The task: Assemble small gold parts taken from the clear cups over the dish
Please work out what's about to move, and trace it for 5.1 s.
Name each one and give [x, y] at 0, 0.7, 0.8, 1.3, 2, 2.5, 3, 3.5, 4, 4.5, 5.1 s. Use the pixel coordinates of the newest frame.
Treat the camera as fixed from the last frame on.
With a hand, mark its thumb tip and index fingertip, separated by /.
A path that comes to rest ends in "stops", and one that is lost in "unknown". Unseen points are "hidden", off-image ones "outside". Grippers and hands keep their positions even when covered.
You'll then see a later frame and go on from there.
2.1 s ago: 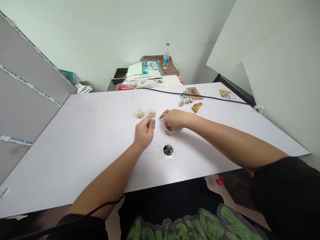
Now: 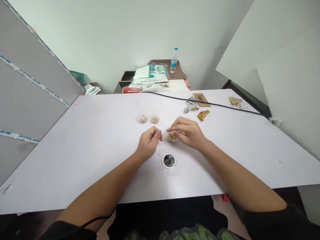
left hand: [161, 130]/[160, 138] [168, 138]/[164, 150] [169, 139]/[164, 151] [170, 142]/[166, 153] [171, 142]/[167, 154] [172, 143]/[165, 154] [174, 148]/[168, 158] [170, 143]/[164, 152] [159, 130]/[157, 139] [161, 131]/[157, 141] [162, 131]/[158, 141]
right hand: [170, 132]/[167, 132] [165, 153]/[173, 151] [165, 154]/[174, 152] [166, 156]/[176, 153] [166, 155]/[176, 154] [166, 156]/[178, 154] [167, 158]/[180, 157] [170, 150]/[177, 153] [176, 128]/[173, 124] [168, 139]/[172, 136] [166, 141]/[170, 135]

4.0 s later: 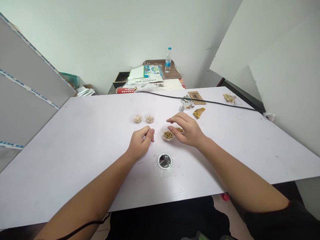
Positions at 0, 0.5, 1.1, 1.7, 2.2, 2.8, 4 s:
left hand: [153, 129]/[151, 140] [155, 131]/[152, 141] [155, 131]/[153, 141] [155, 131]/[152, 142] [157, 133]/[153, 143] [158, 134]/[153, 143] [156, 132]/[153, 144]
right hand: [170, 127]/[167, 123] [163, 139]/[167, 136] [161, 141]/[165, 135] [169, 129]/[164, 130] [171, 132]/[166, 134] [171, 133]/[168, 135] [164, 127]/[164, 128]

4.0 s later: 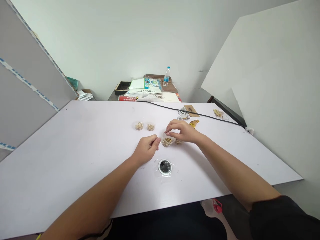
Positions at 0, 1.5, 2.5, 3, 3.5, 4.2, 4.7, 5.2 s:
left hand: [160, 137]/[156, 148] [170, 142]/[163, 157] [166, 139]/[163, 152] [164, 141]/[161, 152] [156, 133]/[155, 145] [156, 134]/[155, 142] [182, 132]/[177, 133] [165, 116]/[162, 118]
right hand: [167, 134]/[165, 134] [168, 153]/[168, 156] [165, 149]/[165, 152] [165, 148]/[165, 150] [175, 132]/[176, 135] [173, 132]/[171, 131] [201, 115]/[181, 121] [192, 118]/[175, 127]

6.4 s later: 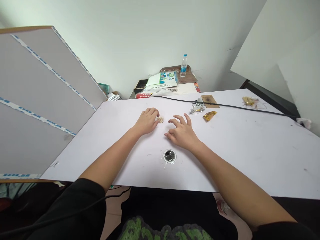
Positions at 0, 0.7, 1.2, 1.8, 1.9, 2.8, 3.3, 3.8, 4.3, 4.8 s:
clear cup of gold parts: [160, 120] [161, 126] [158, 136] [155, 133] [153, 133] [162, 140] [165, 141] [167, 140] [171, 140] [170, 140]
clear cup of gold parts: [172, 132] [172, 132] [172, 132] [172, 132] [172, 132] [172, 132] [162, 126] [158, 123] stops
clear cup of gold parts: [184, 131] [183, 132] [184, 132] [180, 131] [178, 132] [174, 130] [174, 126] [169, 125] [166, 130] [158, 135]
left hand: [156, 121]/[159, 118] [163, 126]/[158, 125] [159, 140]/[155, 136] [159, 136]/[154, 125] [157, 135]/[151, 125] [164, 145]/[160, 131] [165, 147]/[164, 132] [163, 142]/[161, 135] [163, 140]/[161, 138] [160, 137]/[157, 128]
right hand: [165, 134]/[169, 136] [175, 142]/[174, 122] [182, 139]/[178, 115] [176, 139]/[174, 118] [175, 139]/[173, 118] [171, 135]/[174, 113] [175, 132]/[175, 113] [173, 128]/[173, 114] [176, 124]/[172, 120] [168, 147]/[163, 124]

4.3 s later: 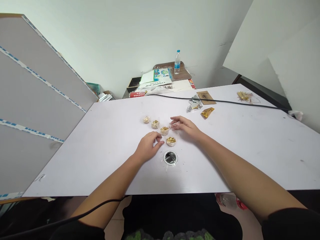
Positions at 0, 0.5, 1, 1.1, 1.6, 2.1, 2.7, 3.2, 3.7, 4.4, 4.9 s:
clear cup of gold parts: [171, 141] [170, 141] [166, 135] [167, 135] [168, 134] [168, 134] [168, 134] [169, 134] [169, 135] [175, 133] [175, 133]
clear cup of gold parts: [155, 124] [155, 124] [155, 124] [155, 124] [155, 124] [155, 124] [155, 124] [161, 126] [167, 124] stops
clear cup of gold parts: [165, 131] [157, 136] [155, 136] [155, 136] [154, 136] [154, 136] [162, 134] stops
left hand: [163, 141]/[161, 138] [159, 138]/[156, 129] [158, 139]/[151, 125] [158, 139]/[151, 125] [157, 140]/[151, 126] [157, 139]/[152, 126] [152, 120]/[152, 115] [157, 122]/[156, 119] [153, 121]/[155, 118] [156, 114]/[159, 113] [164, 122]/[167, 122]
right hand: [175, 123]/[170, 119] [169, 149]/[162, 124] [164, 143]/[162, 119] [164, 142]/[162, 119] [166, 140]/[164, 117] [166, 141]/[163, 118] [166, 142]/[165, 116] [166, 142]/[165, 116] [166, 143]/[165, 117] [173, 143]/[171, 113] [181, 120]/[176, 118]

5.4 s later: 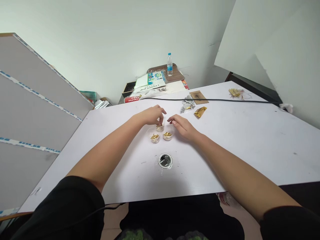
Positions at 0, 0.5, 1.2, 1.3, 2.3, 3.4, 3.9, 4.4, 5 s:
small gold part: hidden [169, 120] [170, 123] [170, 122] [169, 124] [158, 134] [159, 134] [159, 135] [157, 136]
left hand: [158, 124]/[160, 125] [170, 124]/[167, 123] [161, 126]/[159, 126] [158, 130]/[156, 131] [156, 127]/[156, 129] [155, 135]/[156, 138] [158, 135]/[158, 136] [158, 135]/[158, 138] [157, 134]/[157, 142]
right hand: [172, 121]/[168, 122] [170, 123]/[168, 122] [171, 122]/[172, 123] [171, 121]/[172, 123] [170, 123]/[170, 126] [160, 135]/[160, 135] [161, 136]/[160, 136] [161, 136]/[159, 137] [161, 137]/[158, 138]

